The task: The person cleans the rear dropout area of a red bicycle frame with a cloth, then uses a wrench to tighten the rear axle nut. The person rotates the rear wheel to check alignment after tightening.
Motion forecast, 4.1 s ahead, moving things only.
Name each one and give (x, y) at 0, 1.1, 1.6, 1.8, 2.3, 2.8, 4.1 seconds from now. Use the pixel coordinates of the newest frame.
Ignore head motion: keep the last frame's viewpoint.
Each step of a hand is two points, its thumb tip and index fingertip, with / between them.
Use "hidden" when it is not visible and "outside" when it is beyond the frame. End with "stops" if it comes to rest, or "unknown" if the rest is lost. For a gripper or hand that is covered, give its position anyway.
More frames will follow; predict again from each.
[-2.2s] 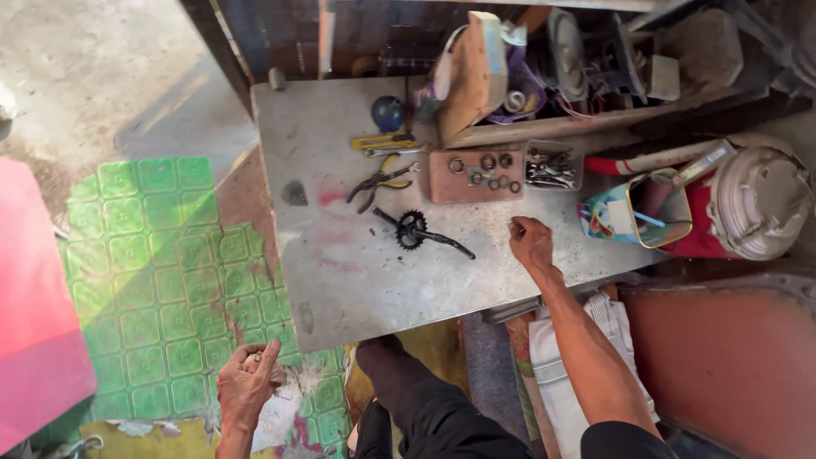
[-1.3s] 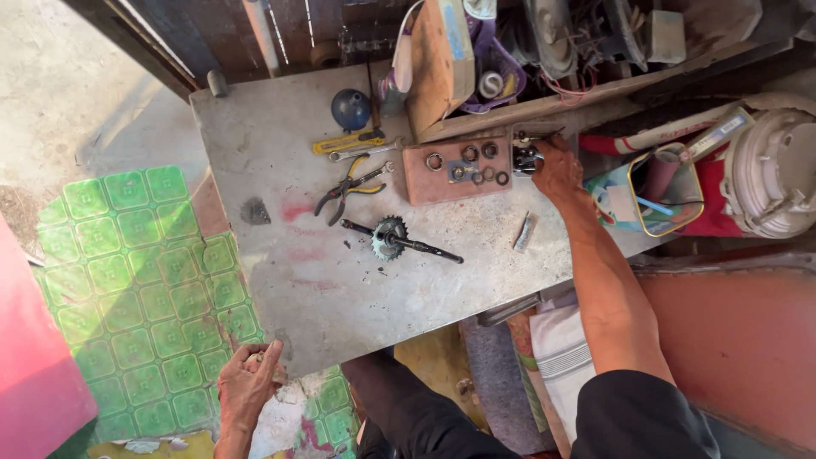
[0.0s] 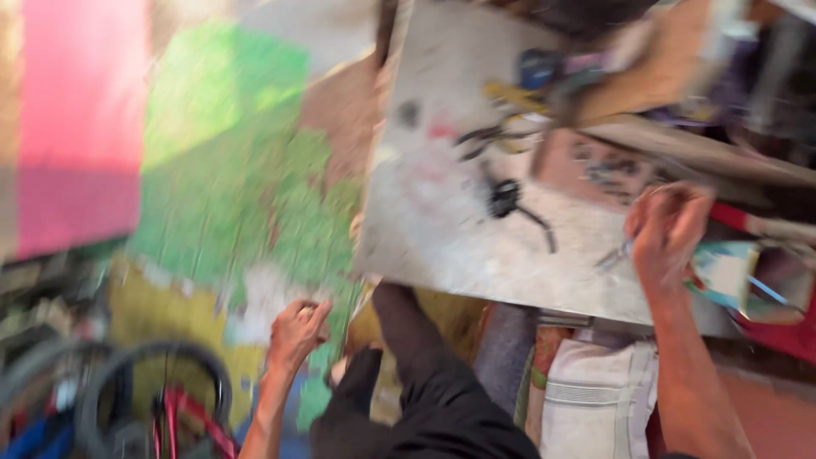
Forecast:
small silver wrench: (634, 242) (184, 439) (172, 395) (184, 379) (199, 359) (200, 370) (203, 361)
crumpled dirty cloth: (306, 316) outside outside (221, 429) (229, 387) (221, 377) (220, 368)
left hand: (327, 307)/(321, 312) outside (195, 453)/(219, 458) (202, 424)/(219, 428) (211, 391)/(221, 387) (206, 383)/(202, 387) (206, 375)/(215, 374)
right hand: (640, 201)/(645, 204) (185, 436)/(180, 435) (162, 393)/(177, 390) (191, 371)/(191, 372) (199, 360)/(199, 360) (195, 367)/(192, 367) (203, 355)/(202, 359)

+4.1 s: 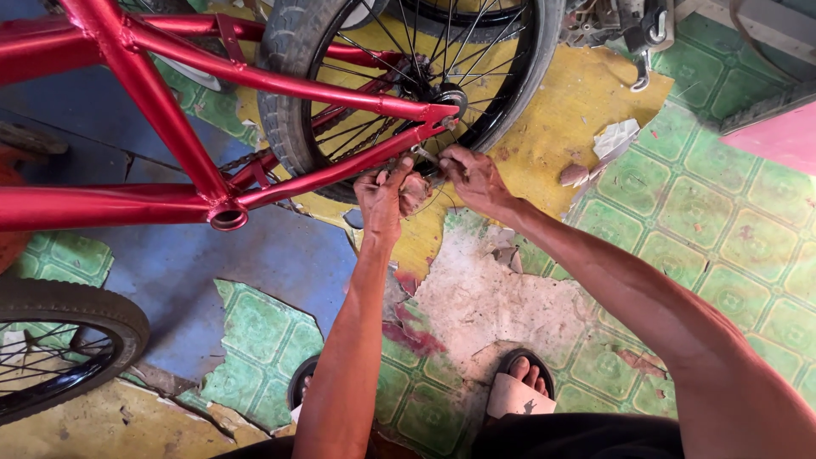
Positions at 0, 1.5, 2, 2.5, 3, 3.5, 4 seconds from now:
small silver wrench: (431, 157) (439, 142) (452, 164) (452, 171) (440, 177) (435, 186) (433, 162)
crumpled dirty cloth: (413, 193) (416, 190) (422, 187) (427, 193) (442, 196) (434, 203) (421, 202)
left hand: (408, 162)/(402, 179) (411, 158)/(410, 171) (414, 157)/(411, 168) (421, 160)/(421, 154) (436, 162)/(438, 152) (423, 169)/(429, 158) (417, 188)/(417, 162)
right hand: (444, 162)/(436, 157) (462, 135)/(450, 133) (449, 166)/(456, 164) (451, 160)/(454, 142) (439, 175)/(446, 171) (442, 184)/(438, 179) (437, 163)/(447, 169)

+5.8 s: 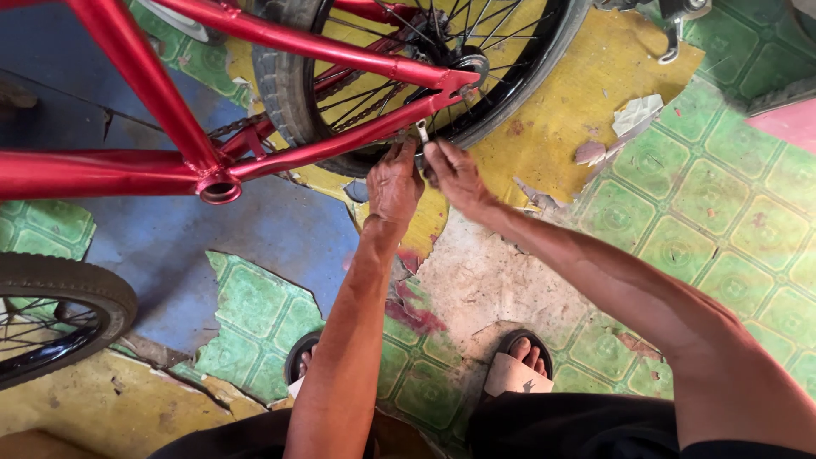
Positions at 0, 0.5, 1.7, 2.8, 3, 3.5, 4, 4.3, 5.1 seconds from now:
small silver wrench: (426, 138) (462, 163) (434, 124) (430, 129) (432, 126) (419, 142) (433, 127) stops
right hand: (426, 144)/(422, 160) (480, 170)/(493, 162) (441, 124)/(445, 123) (441, 128)/(448, 138) (444, 129)/(450, 137) (426, 152)/(428, 173) (441, 127)/(452, 134) stops

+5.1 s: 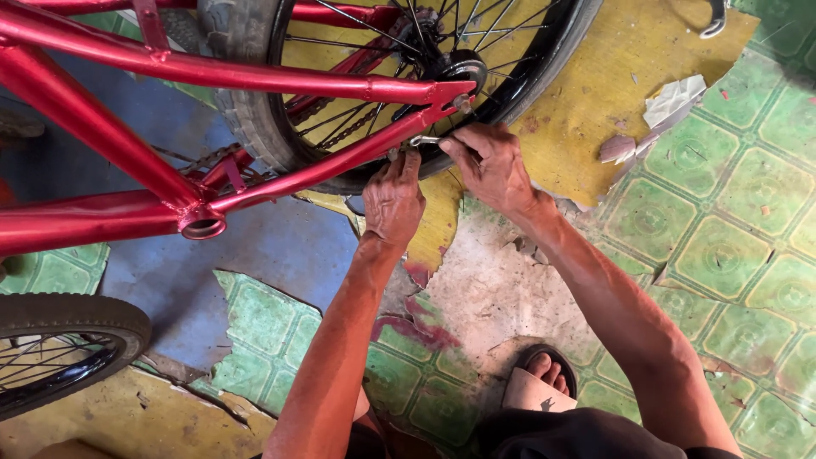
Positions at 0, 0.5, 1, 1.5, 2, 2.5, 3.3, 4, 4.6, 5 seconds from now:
small silver wrench: (432, 140) (428, 142) (437, 152) (430, 134) (424, 158) (432, 133) (432, 137) (430, 150) (429, 137) (421, 155)
right hand: (445, 142)/(455, 148) (435, 142)/(442, 154) (444, 152)/(452, 170) (442, 135)/(454, 147) (435, 160)/(439, 179) (441, 135)/(457, 143) (441, 137)/(456, 146) (439, 154)/(448, 171) (434, 135)/(450, 150) (432, 160)/(439, 184)

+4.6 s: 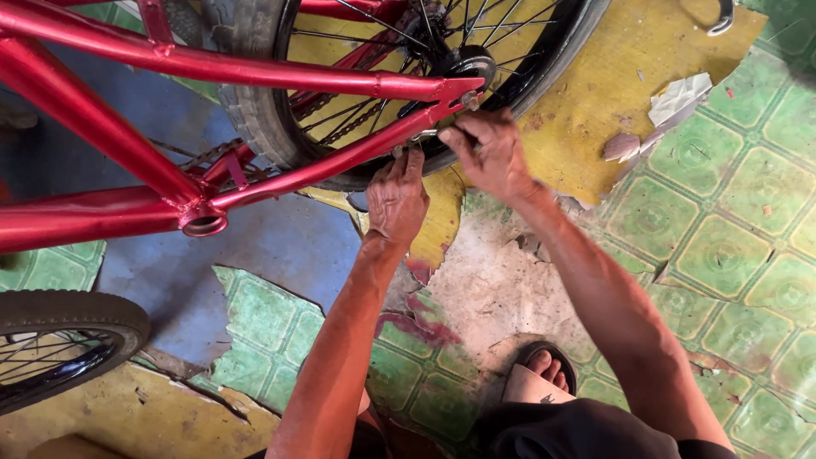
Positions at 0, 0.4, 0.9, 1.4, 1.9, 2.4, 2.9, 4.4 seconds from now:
small silver wrench: (432, 133) (425, 152) (434, 133) (425, 146) (434, 146) (431, 133) (434, 151) (433, 131)
right hand: (437, 131)/(454, 147) (435, 157)/(442, 180) (444, 134)/(457, 134) (429, 150)/(430, 169) (446, 147)/(461, 156) (437, 132)/(453, 149) (443, 153)/(454, 177) (445, 131)/(461, 137)

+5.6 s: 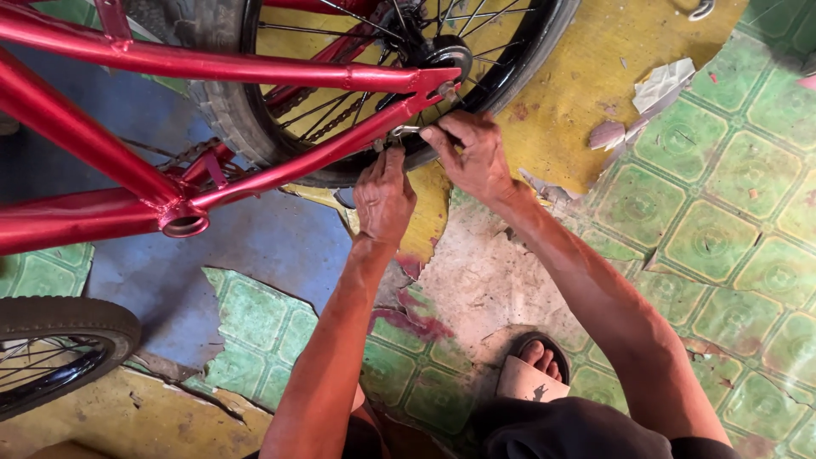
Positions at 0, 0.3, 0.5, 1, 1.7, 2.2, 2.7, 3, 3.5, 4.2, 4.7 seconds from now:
small silver wrench: (412, 129) (412, 127) (412, 127) (413, 128) (408, 135) (462, 192) (477, 239) (469, 182) (493, 231) stops
crumpled dirty cloth: hidden (417, 192) (422, 182) (409, 177) (403, 179) (414, 199) (420, 201) (415, 199) (329, 115) outside (56, 57)
red bicycle: (107, 150) (107, 150) (107, 150) (107, 150) (107, 150) (107, 150) (107, 150) (107, 150) (107, 150) outside (95, 123)
left hand: (399, 175)/(399, 147) (407, 159)/(400, 141) (407, 147)/(399, 154) (388, 147)/(375, 167) (391, 146)/(375, 172) (398, 167)/(395, 155) (419, 168)/(416, 165) (410, 162)/(397, 155) (271, 9)/(268, 45) outside outside
right hand: (426, 130)/(442, 136) (423, 126)/(438, 130) (423, 128)/(437, 129) (423, 126)/(432, 124) (414, 137)/(423, 155) (477, 201)/(477, 202) (490, 230)/(491, 220) (462, 186)/(464, 170) (512, 71)/(499, 56) outside outside

